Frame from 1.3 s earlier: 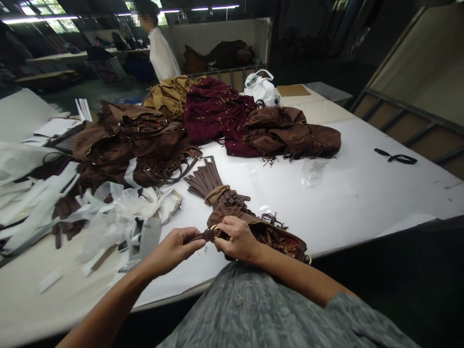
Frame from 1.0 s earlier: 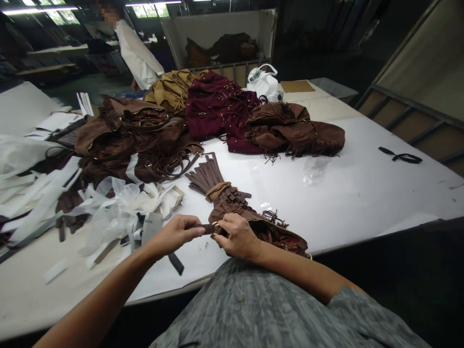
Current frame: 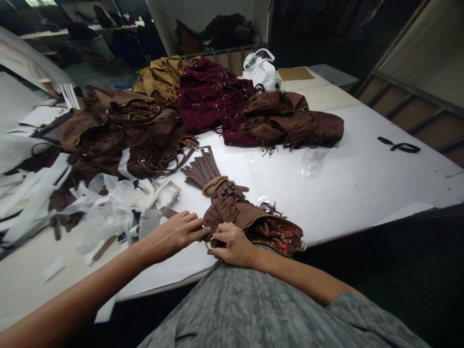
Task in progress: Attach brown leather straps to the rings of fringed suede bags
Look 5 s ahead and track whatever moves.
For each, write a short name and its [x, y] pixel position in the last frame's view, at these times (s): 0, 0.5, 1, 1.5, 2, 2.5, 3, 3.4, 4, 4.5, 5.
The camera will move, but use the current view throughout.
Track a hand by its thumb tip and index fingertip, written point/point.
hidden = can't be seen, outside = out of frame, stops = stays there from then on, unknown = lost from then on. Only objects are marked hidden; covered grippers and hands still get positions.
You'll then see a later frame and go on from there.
brown fringed suede bag: [254, 228] [251, 229] [251, 227] [250, 228] [250, 226] [249, 227] [250, 228] [255, 224] [256, 226] [256, 225] [243, 216]
brown leather strap: [171, 214] [189, 254] [187, 241] [187, 248] [176, 262] [169, 272] [198, 264] [203, 246] [149, 223] [135, 222] [205, 184]
left hand: [198, 237]/[209, 233] [209, 216]/[213, 216] [203, 229]/[194, 243] [204, 239]/[195, 253] [203, 245]/[195, 258] [199, 255]/[190, 267] [204, 263]/[192, 277] [209, 243]/[204, 256] [201, 213]/[200, 218] [192, 199]/[207, 187] [211, 189]/[206, 171]
right hand: [208, 253]/[213, 247] [205, 255]/[209, 249] [209, 251]/[211, 245] [207, 265]/[215, 255] [209, 275]/[214, 264] [206, 279]/[214, 266] [208, 277]/[215, 264] [208, 252]/[208, 242] [210, 212]/[210, 207] [210, 206]/[205, 202] [224, 173]/[223, 159]

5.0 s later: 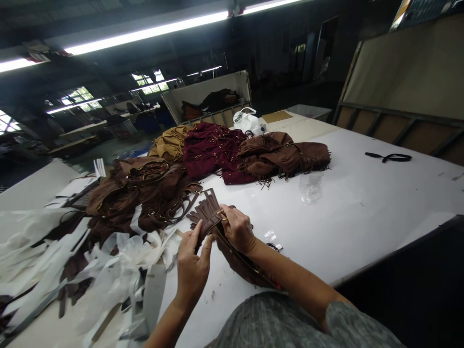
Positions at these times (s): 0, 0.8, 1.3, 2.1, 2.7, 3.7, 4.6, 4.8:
brown fringed suede bag: [243, 259] [250, 252] [242, 222] [244, 229] [259, 241] [258, 250] [275, 265] [275, 263]
brown leather strap: [203, 232] [223, 236] [252, 226] [216, 221] [216, 248] [233, 259] [228, 317] [227, 318]
left hand: [209, 236]/[204, 220] [229, 243]/[231, 237] [255, 256]/[262, 242] [240, 250]/[242, 253] [247, 252]/[249, 252] [241, 267]/[244, 261] [256, 278]/[245, 294] [251, 272]/[241, 289]
right hand: [220, 218]/[219, 204] [234, 186]/[231, 170] [258, 171]/[254, 167] [248, 205]/[244, 195] [250, 270]/[250, 252] [252, 282]/[250, 272] [255, 285]/[251, 278] [254, 277]/[252, 271]

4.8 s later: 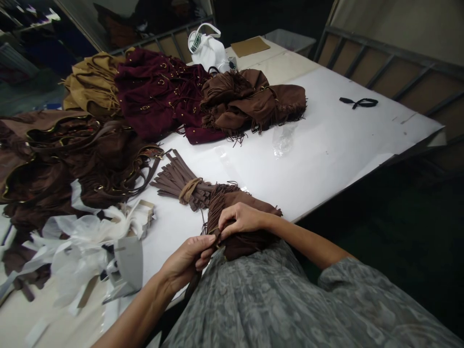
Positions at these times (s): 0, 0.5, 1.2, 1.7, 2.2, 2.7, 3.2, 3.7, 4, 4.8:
brown fringed suede bag: [243, 222] [251, 211] [245, 214] [245, 212] [243, 216] [243, 218] [242, 217] [240, 216] [240, 217] [236, 223]
brown leather strap: [193, 284] [202, 272] [194, 274] [196, 276] [183, 282] [179, 271] [178, 270] [178, 261] [176, 266] [202, 257]
left hand: [216, 237]/[207, 254] [214, 229]/[219, 235] [209, 228]/[213, 231] [214, 228]/[205, 245] [209, 230]/[201, 244] [214, 233]/[208, 243] [213, 237]/[209, 246] [212, 240]/[211, 246] [211, 247]/[208, 255] [211, 259]/[207, 275]
right hand: [221, 240]/[220, 234] [221, 238]/[221, 219] [216, 235]/[223, 225] [213, 240]/[220, 232] [214, 246]/[220, 235] [213, 255]/[219, 243] [214, 259]/[219, 248] [214, 266]/[217, 253] [214, 271]/[218, 257] [217, 269]/[208, 248]

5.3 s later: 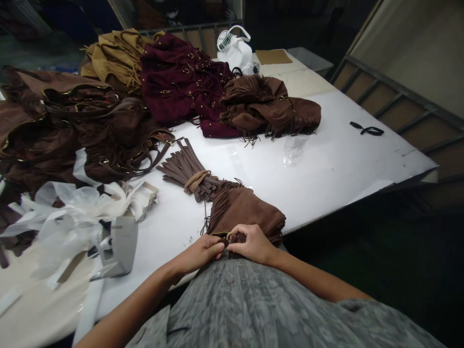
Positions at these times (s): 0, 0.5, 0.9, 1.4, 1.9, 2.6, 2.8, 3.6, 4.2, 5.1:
brown fringed suede bag: [245, 217] [240, 215] [244, 215] [245, 226] [247, 224] [248, 224] [251, 222] [256, 228] [261, 227] [213, 220]
brown leather strap: [220, 244] [218, 240] [221, 234] [153, 231] [215, 226] [215, 233] [204, 228] [165, 245] [212, 225] [163, 172]
left hand: [228, 244]/[216, 258] [226, 239]/[218, 255] [226, 234]/[221, 246] [211, 225]/[207, 225] [222, 230]/[216, 231] [230, 237]/[228, 233] [225, 227]/[222, 232] [227, 245]/[220, 245] [218, 235]/[212, 240] unknown
right hand: [228, 247]/[229, 239] [224, 225]/[227, 236] [224, 218]/[228, 230] [215, 213]/[219, 224] [222, 212]/[225, 224] [234, 220]/[228, 226] [233, 234]/[227, 218] [230, 235]/[232, 241] [246, 204]/[239, 217] [241, 174]/[236, 163]

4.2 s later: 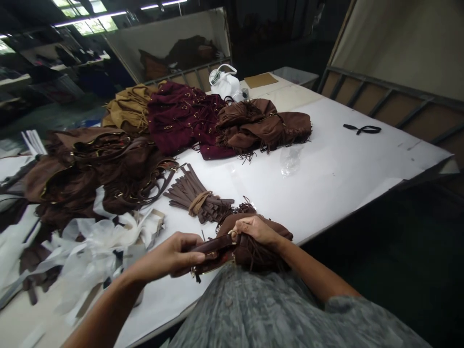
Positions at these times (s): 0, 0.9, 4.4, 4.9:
brown fringed suede bag: [252, 246] [217, 232] hidden hidden
brown leather strap: [203, 248] [179, 194] hidden hidden
brown fringed suede bag: [274, 129] [274, 129] [255, 117] [221, 169]
right hand: [235, 224]/[232, 237] [227, 196]/[224, 186] [262, 105]/[266, 109] [249, 95]/[249, 110]

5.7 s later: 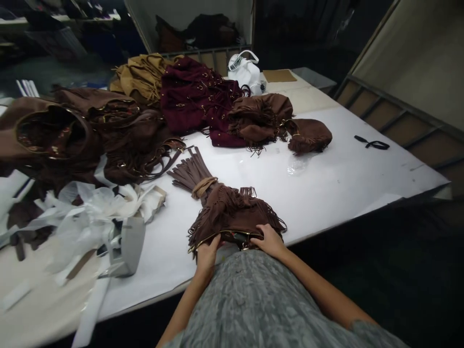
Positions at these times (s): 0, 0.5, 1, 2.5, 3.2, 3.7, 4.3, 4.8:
brown fringed suede bag: [233, 217] [247, 223] [257, 239] [241, 207] [241, 214] [250, 212] [256, 208] [258, 210]
brown leather strap: hidden hidden hidden hidden hidden hidden [223, 198] [215, 182]
left hand: [221, 233]/[219, 229] [199, 227]/[177, 219] [214, 204]/[212, 204] [203, 206]/[200, 202] [200, 213]/[194, 206] [210, 220]/[205, 218] [232, 193]/[232, 194] [225, 157]/[227, 163]
right hand: [253, 242]/[253, 231] [268, 231]/[264, 231] [276, 246]/[275, 250] [264, 210]/[241, 198] [219, 209]/[206, 192] [212, 234]/[210, 229] [228, 208]/[228, 216] [231, 204]/[228, 211]

